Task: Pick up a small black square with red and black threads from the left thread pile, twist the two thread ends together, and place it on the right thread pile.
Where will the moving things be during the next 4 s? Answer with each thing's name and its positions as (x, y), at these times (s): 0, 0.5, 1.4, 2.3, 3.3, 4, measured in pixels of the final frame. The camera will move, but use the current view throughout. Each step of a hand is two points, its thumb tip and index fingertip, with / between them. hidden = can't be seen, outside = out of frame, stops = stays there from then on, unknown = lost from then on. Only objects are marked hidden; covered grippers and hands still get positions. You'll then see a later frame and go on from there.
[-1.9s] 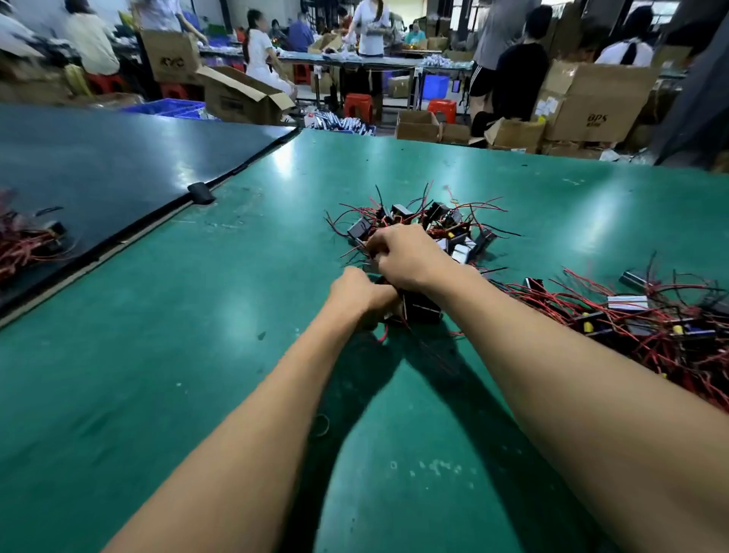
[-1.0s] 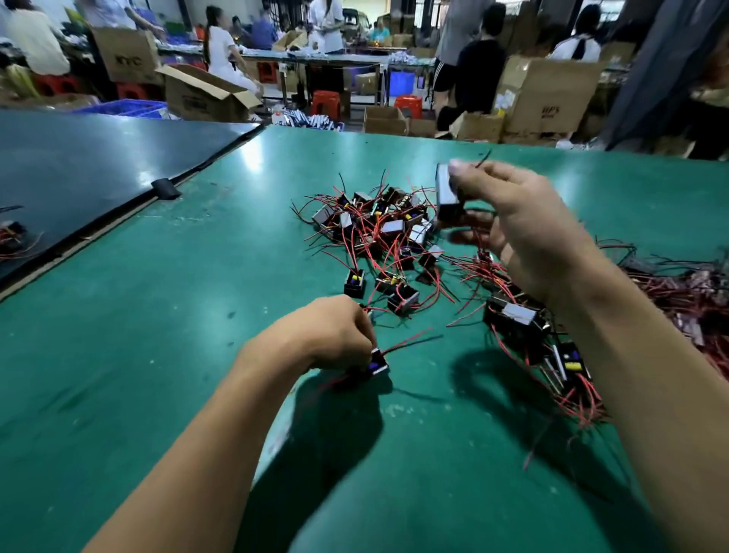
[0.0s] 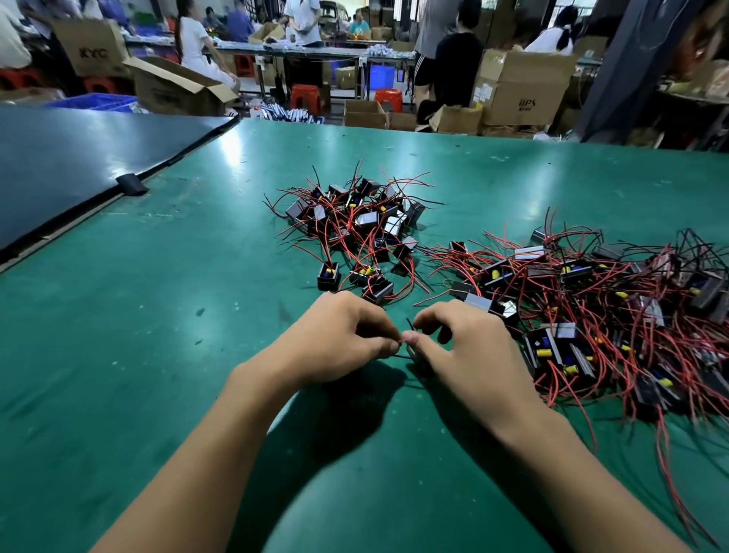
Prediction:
left hand: (393, 340)/(399, 341) (379, 325)/(394, 307) (404, 321)/(411, 316) (408, 324)/(412, 323) (417, 334)/(419, 325) (419, 331)/(419, 326)
right hand: (404, 335)/(414, 328) (422, 332)/(421, 328) (416, 331)/(411, 330) (416, 335)/(408, 333) (421, 342)/(416, 325) (425, 336)/(424, 330)

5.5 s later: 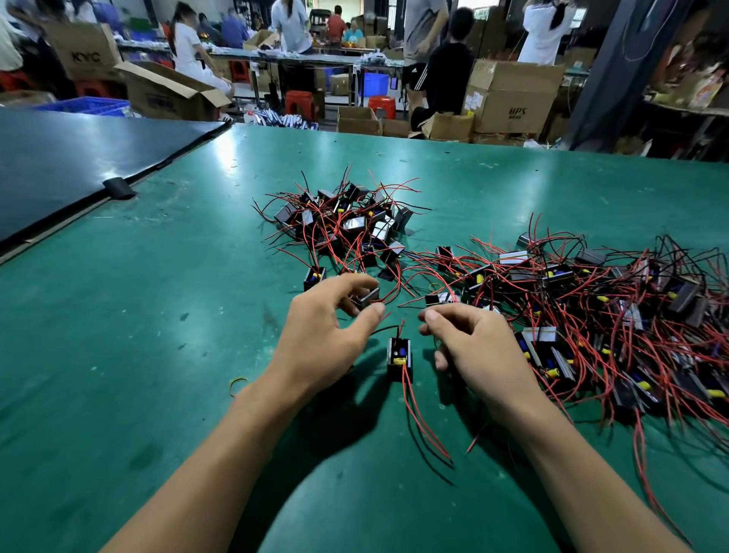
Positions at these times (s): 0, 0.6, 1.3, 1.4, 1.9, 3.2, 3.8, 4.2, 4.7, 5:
small black module with red and black wires: (399, 357) (401, 368) (402, 370) (401, 369) (402, 368) (400, 379) (398, 376) (403, 366) (401, 383) (410, 366)
left hand: (382, 308)/(379, 290) (379, 322)/(385, 321) (388, 333)/(396, 329) (389, 335)/(396, 330) (398, 336)/(405, 329) (398, 345)/(402, 340) (397, 345)/(401, 340) (400, 339)/(405, 343) (396, 349)/(398, 351) (405, 341)/(412, 337)
right hand: (428, 312)/(420, 319) (398, 330)/(393, 333) (399, 333)/(399, 326) (398, 335)/(397, 318) (402, 331)/(400, 330) (401, 341)/(402, 342) (405, 343)/(401, 338) (404, 341)/(412, 355) (406, 347)/(400, 342) (410, 324)/(412, 333)

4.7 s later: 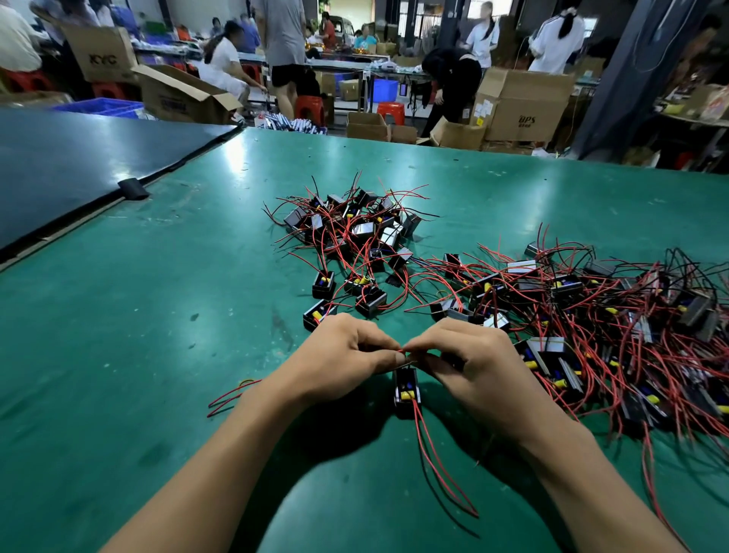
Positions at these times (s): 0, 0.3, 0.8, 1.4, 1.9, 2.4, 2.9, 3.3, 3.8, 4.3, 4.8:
small black module with red and black wires: (407, 390) (416, 374) (547, 336) hidden hidden hidden hidden hidden hidden hidden hidden
small black module with red and black wires: (319, 315) (319, 315) (320, 315) (314, 377) (290, 356) (288, 337) (290, 324) (332, 378) (346, 384) hidden hidden
small black module with red and black wires: (325, 285) (325, 285) (325, 285) (325, 285) (325, 285) (319, 287) (374, 280) (415, 379) (410, 379) (414, 377) (420, 371)
left hand: (403, 357)/(404, 358) (412, 349)/(419, 345) (337, 318)/(329, 300) (336, 359)/(316, 348) (306, 334)/(298, 322) (301, 314)/(298, 305) (313, 288)/(310, 296) (360, 353)/(363, 351) (381, 353)/(379, 338) (386, 347)/(370, 316) (392, 357)/(388, 354)
right hand: (413, 354)/(407, 349) (417, 332)/(419, 341) (636, 244)/(625, 231) (365, 311)/(363, 295) (392, 277)/(385, 267) (314, 266)/(329, 270) (363, 259)/(361, 267) (407, 361)/(414, 352) (416, 366)/(417, 340) (422, 366)/(428, 341) (425, 358)/(413, 344)

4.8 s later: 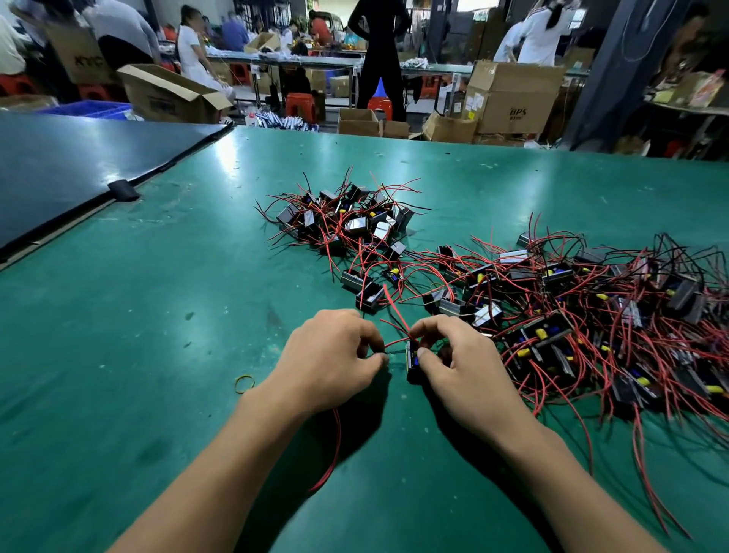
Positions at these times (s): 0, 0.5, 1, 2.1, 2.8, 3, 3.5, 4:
small black module with red and black wires: (416, 361) (418, 368) (406, 373) (407, 369) (413, 366) (414, 363) (414, 371) (405, 367)
left hand: (388, 348)/(385, 345) (386, 322)/(386, 325) (385, 328)/(388, 323) (390, 318)/(388, 323) (387, 324)/(386, 326) (404, 324)/(402, 324) (397, 327)/(401, 324) (397, 321)/(399, 318)
right hand: (421, 348)/(408, 335) (416, 344)/(418, 344) (401, 350)/(408, 352) (412, 324)/(406, 330) (426, 325)/(424, 320) (428, 333)/(421, 329) (403, 322)/(412, 311) (408, 329)/(409, 320)

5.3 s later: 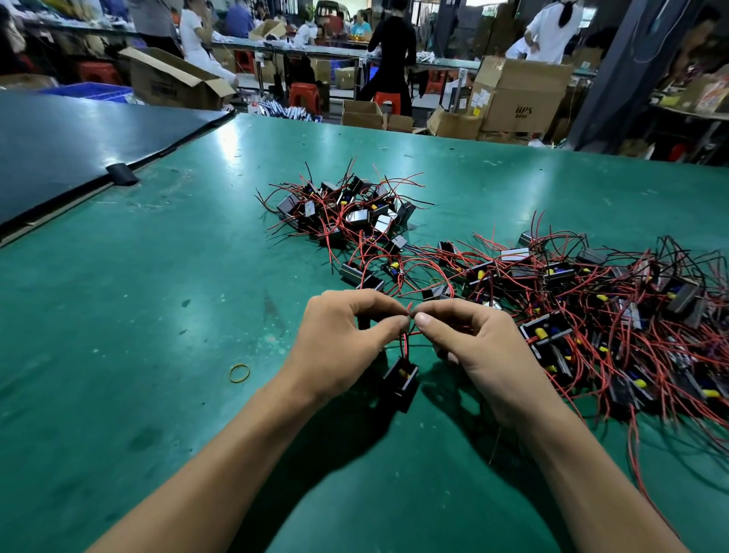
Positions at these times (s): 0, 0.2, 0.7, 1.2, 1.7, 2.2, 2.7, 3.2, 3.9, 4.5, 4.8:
small black module with red and black wires: hidden (376, 356) (370, 371) (372, 367) (376, 363) (374, 361) (373, 360) (372, 359) (364, 345) (368, 352) (368, 360)
small black module with red and black wires: (400, 380) (396, 382) (388, 390) (384, 385) (381, 384) (381, 383) (373, 381) (375, 383) stops
left hand: (405, 319)/(408, 315) (405, 319)/(405, 315) (403, 329)/(406, 323) (404, 329)/(407, 328) (403, 331)/(406, 330) (405, 330)/(411, 328) (400, 327)/(403, 323) (394, 325)/(396, 325) (367, 302)/(380, 304) (372, 336)/(386, 326) (377, 337)/(385, 324)
right hand: (415, 316)/(411, 319) (415, 317)/(412, 311) (412, 321)/(405, 310) (413, 312)/(420, 338) (415, 326)/(412, 312) (412, 326)/(411, 344) (410, 325)/(414, 330) (409, 323)/(413, 309) (439, 302)/(435, 323) (399, 356)/(397, 351) (385, 346)/(379, 337)

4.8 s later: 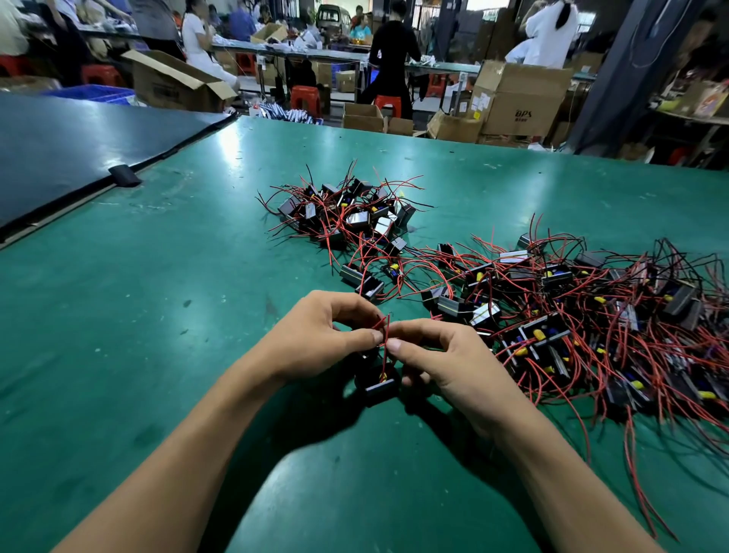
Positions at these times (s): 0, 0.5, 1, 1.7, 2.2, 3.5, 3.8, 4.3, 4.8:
small black module with red and black wires: (368, 360) hidden hidden hidden hidden (372, 333) (379, 338) (367, 331) (370, 335)
left hand: (377, 338)/(385, 325) (390, 322)/(389, 302) (391, 316)/(386, 295) (394, 312)/(397, 310) (392, 320)/(400, 305) (404, 331)/(407, 334) (407, 337)/(408, 336) (399, 328)/(401, 332) (399, 335)/(401, 338)
right hand: (385, 346)/(379, 337) (396, 341)/(393, 343) (403, 345)/(398, 350) (397, 342)/(389, 335) (402, 330)/(405, 332) (411, 326)/(416, 335) (412, 330)/(414, 346) (406, 330)/(406, 323) (407, 330)/(413, 347)

